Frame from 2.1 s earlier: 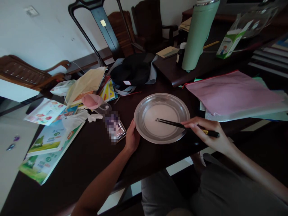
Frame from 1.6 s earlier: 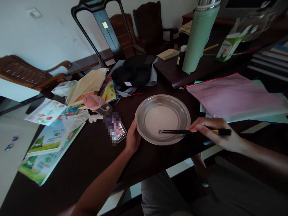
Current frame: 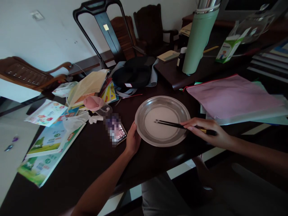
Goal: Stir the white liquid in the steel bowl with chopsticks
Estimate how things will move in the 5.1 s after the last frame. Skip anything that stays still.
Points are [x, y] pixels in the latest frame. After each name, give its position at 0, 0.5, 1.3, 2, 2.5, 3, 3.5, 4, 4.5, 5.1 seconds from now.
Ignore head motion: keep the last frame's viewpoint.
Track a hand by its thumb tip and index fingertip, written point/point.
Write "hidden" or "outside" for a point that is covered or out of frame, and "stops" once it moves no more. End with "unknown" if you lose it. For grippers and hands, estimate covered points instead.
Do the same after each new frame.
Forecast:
pair of black chopsticks: [186, 127] [195, 134] [193, 133] [201, 133] [197, 125] [183, 130] [200, 132] [197, 127] [182, 130] [188, 134]
right hand: [189, 129]/[184, 130] [196, 130]/[192, 135] [194, 129]/[190, 134] [201, 127]/[196, 135] [198, 123]/[193, 127] [186, 133]/[181, 132] [199, 127]/[195, 134] [197, 125]/[191, 129] [185, 134]/[180, 133] [191, 133]/[187, 136]

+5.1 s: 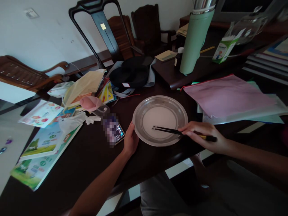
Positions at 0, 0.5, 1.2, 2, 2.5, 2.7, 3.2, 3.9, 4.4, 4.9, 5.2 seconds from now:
pair of black chopsticks: [184, 133] [199, 123] [181, 124] [178, 126] [201, 129] [185, 131] [195, 123] [185, 122] [184, 130] [193, 123] [188, 131]
right hand: [188, 132]/[184, 136] [199, 120]/[195, 126] [183, 126]/[181, 128] [181, 129]/[178, 130] [202, 122]/[197, 131] [187, 130]/[183, 133] [195, 120]/[191, 125] [187, 123]/[183, 125] [187, 130]/[182, 132] [195, 120]/[191, 125] [190, 129]/[185, 133]

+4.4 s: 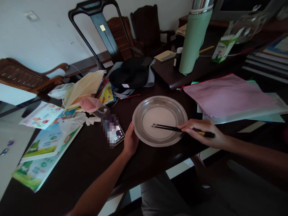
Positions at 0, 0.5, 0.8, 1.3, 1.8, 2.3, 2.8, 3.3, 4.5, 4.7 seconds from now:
pair of black chopsticks: [184, 130] [193, 123] [188, 131] [193, 123] [179, 129] [201, 129] [183, 123] [185, 131] [189, 122] [203, 127]
right hand: [187, 130]/[182, 132] [194, 120]/[191, 125] [190, 129]/[185, 133] [193, 120]/[190, 125] [182, 130]/[178, 131] [202, 123]/[197, 132] [185, 124]/[182, 127] [187, 130]/[183, 133] [190, 121]/[188, 125] [204, 121]/[199, 130]

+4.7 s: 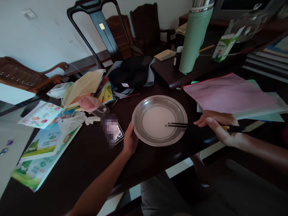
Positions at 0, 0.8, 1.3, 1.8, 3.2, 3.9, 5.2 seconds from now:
pair of black chopsticks: [203, 127] [201, 130] [186, 123] [180, 132] [199, 133] [195, 126] [182, 131]
right hand: [204, 120]/[198, 129] [200, 125]/[196, 132] [187, 124]/[184, 126] [184, 133]/[179, 134] [198, 128]/[193, 134] [194, 124]/[190, 129] [184, 133]/[180, 134]

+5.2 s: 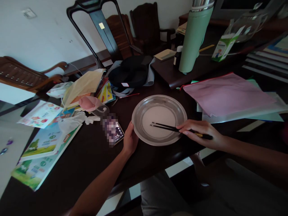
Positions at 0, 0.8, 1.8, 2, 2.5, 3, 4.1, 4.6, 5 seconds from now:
pair of black chopsticks: [181, 130] [179, 129] [183, 121] [198, 124] [178, 125] [195, 132] [179, 123] [197, 131] [184, 121]
right hand: [184, 132]/[180, 133] [182, 132]/[176, 132] [184, 123]/[180, 125] [198, 120]/[192, 126] [181, 128]/[176, 128] [194, 128]/[189, 134] [182, 127]/[177, 127] [196, 128]/[189, 134] [185, 124]/[180, 125]

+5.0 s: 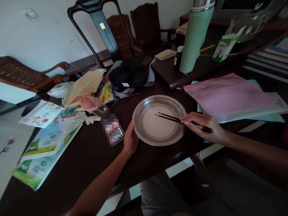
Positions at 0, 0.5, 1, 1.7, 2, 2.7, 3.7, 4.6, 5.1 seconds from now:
pair of black chopsticks: [184, 122] [184, 129] [201, 126] [196, 123] [188, 131] [201, 131] [184, 132] [182, 130] [202, 126]
right hand: [186, 124]/[181, 125] [186, 130]/[180, 131] [201, 121]/[194, 128] [197, 120]/[191, 125] [189, 131]/[184, 134] [201, 126]/[194, 133] [187, 132]/[180, 134] [184, 131]/[179, 132] [203, 120]/[197, 128]

